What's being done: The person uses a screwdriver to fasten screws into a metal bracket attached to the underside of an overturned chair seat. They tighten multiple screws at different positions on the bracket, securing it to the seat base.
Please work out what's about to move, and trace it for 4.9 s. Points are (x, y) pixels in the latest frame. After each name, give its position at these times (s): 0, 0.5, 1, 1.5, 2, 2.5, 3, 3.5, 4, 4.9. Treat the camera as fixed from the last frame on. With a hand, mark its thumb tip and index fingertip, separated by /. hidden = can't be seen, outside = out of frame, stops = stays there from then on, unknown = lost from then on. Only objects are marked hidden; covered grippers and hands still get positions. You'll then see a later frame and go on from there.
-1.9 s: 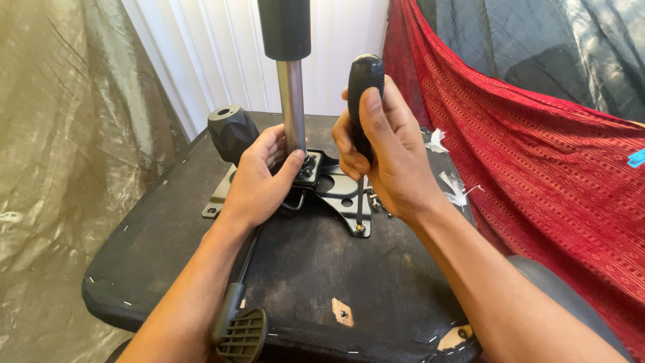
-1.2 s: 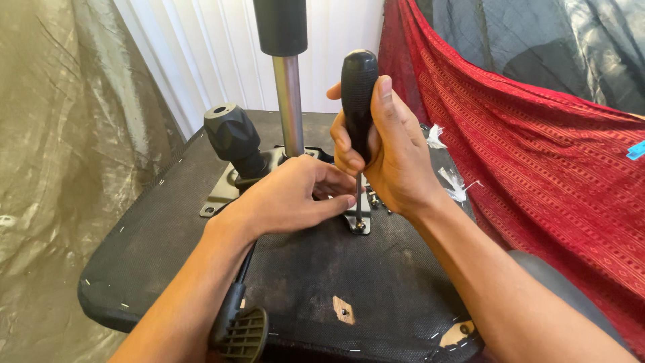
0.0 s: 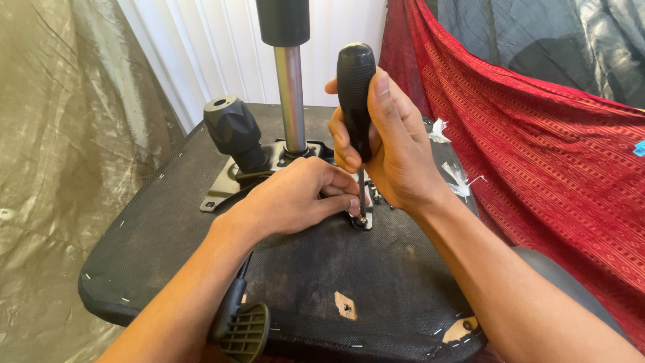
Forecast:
black-handled screwdriver: (359, 131) (362, 130) (355, 132) (353, 133) (356, 131) (360, 139) (360, 140) (362, 139) (361, 140) (361, 147)
left hand: (354, 205)/(358, 203) (356, 204)/(361, 201) (357, 207)/(363, 203) (354, 210)/(356, 206) (352, 211)/(359, 204) (349, 214)/(359, 208) (346, 219)/(356, 211) (345, 219)/(354, 212) (347, 222)/(353, 215) (355, 230)/(352, 225)
right hand: (387, 77)/(333, 91) (352, 95)/(344, 83) (375, 83)/(337, 94) (352, 98)/(343, 98) (380, 79)/(329, 91) (363, 93)/(352, 103) (372, 86)/(351, 96) (400, 75)/(333, 95) (359, 92)/(354, 99) (352, 104)/(347, 105)

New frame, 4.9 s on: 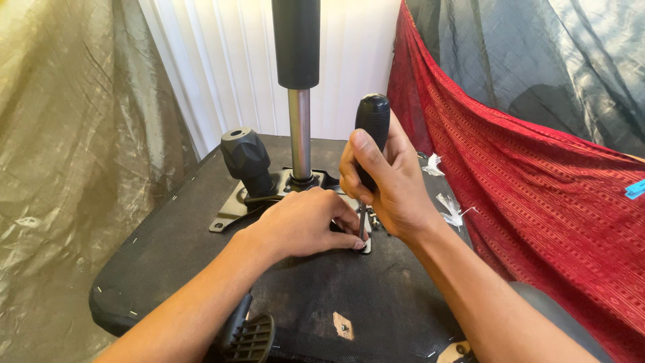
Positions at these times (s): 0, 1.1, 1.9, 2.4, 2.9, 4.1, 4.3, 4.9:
black-handled screwdriver: (367, 169) (357, 167) (362, 165) (357, 164) (363, 161) (354, 163) (362, 160) (359, 164)
left hand: (360, 247)/(357, 242) (358, 242)/(354, 238) (362, 242)/(353, 238) (360, 242)/(353, 238) (347, 234)/(358, 233) (342, 221)/(355, 224) (344, 209)/(353, 206) (354, 214)/(359, 205)
right hand: (360, 131)/(355, 130) (375, 123)/(340, 137) (392, 112)/(334, 138) (376, 120)/(339, 131) (392, 112)/(336, 119) (343, 144)/(345, 125) (350, 131)/(342, 120) (357, 131)/(352, 127)

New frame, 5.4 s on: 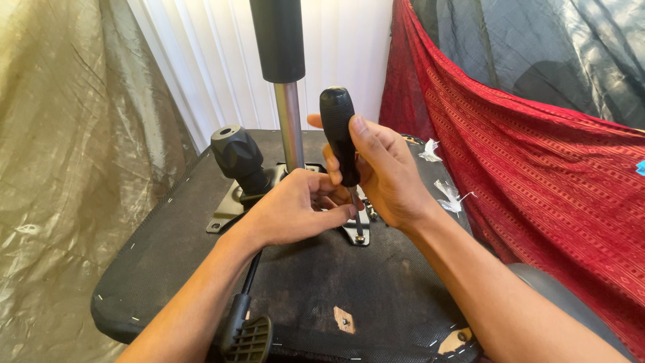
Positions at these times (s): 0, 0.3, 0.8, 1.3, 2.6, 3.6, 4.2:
right hand: (358, 120)/(315, 127) (339, 136)/(336, 125) (377, 105)/(334, 122) (373, 106)/(333, 116) (369, 109)/(331, 124) (357, 123)/(345, 124) (345, 128)/(343, 120)

